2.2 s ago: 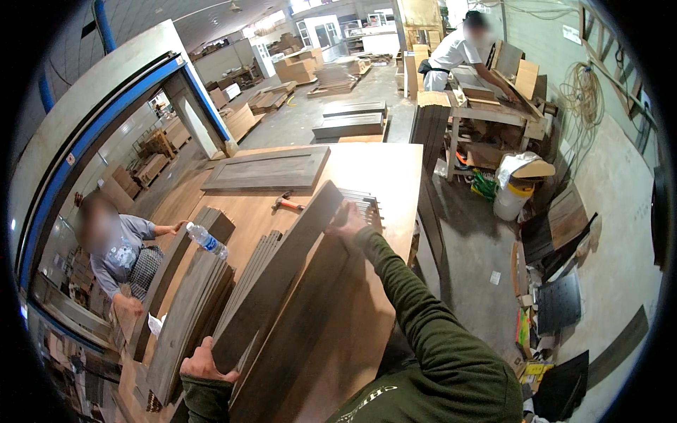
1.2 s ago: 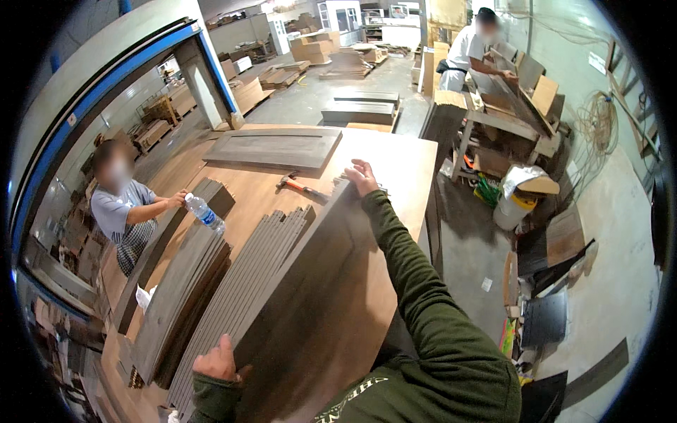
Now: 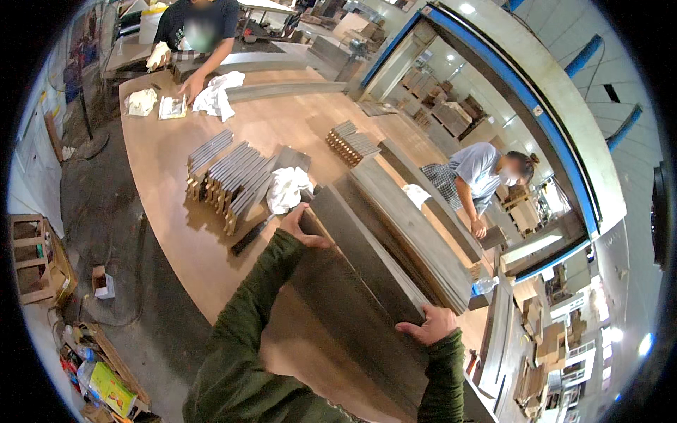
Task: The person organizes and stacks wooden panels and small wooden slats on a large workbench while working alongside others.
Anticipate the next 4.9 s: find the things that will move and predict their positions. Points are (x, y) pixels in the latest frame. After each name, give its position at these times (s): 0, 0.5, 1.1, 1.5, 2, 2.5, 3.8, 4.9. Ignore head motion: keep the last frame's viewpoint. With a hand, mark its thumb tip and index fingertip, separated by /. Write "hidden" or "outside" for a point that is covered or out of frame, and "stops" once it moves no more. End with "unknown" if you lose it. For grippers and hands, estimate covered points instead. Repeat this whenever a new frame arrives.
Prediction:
gray-brown framed wooden door panel: (354, 301) (361, 296) (374, 319) (401, 349) (419, 390) (373, 348) (375, 306) (377, 312)
left hand: (324, 242)/(313, 216) (323, 235)/(307, 201) (381, 221)/(372, 198) (376, 320)/(393, 290) (387, 340)/(412, 321) (449, 290)/(469, 251) (329, 233)/(306, 204) (329, 261)/(334, 240)
right hand: (397, 328)/(422, 317) (395, 336)/(412, 317) (406, 349)/(422, 323) (424, 382)/(432, 370) (518, 366)/(519, 375) (478, 379)/(473, 388) (405, 330)/(422, 312) (404, 335)/(421, 316)

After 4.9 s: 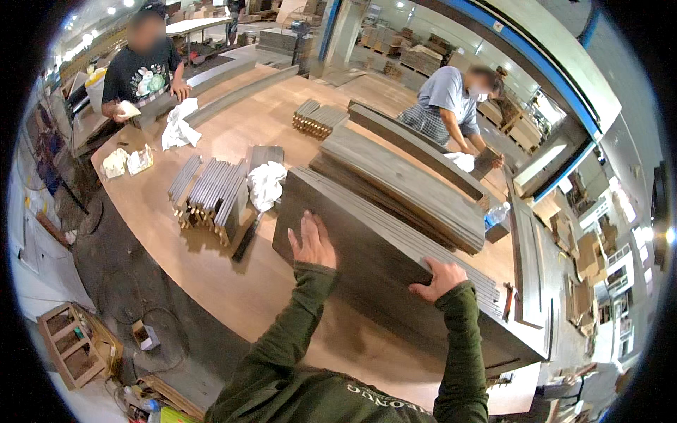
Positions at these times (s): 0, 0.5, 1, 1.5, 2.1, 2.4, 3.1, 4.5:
gray-brown framed wooden door panel: (381, 273) (364, 337) (365, 367) (380, 379) (365, 379) (372, 376) outside outside
left hand: (321, 237)/(318, 216) (186, 279)/(213, 266) (239, 337)/(220, 318) (262, 352)/(257, 332) (217, 299)/(212, 292) (226, 281)/(223, 273) (371, 384)/(393, 363) outside
right hand: (415, 288)/(428, 264) (409, 405)/(404, 374) (374, 416)/(371, 395) (369, 410)/(370, 390) outside/(353, 419) (376, 406)/(368, 402) outside outside

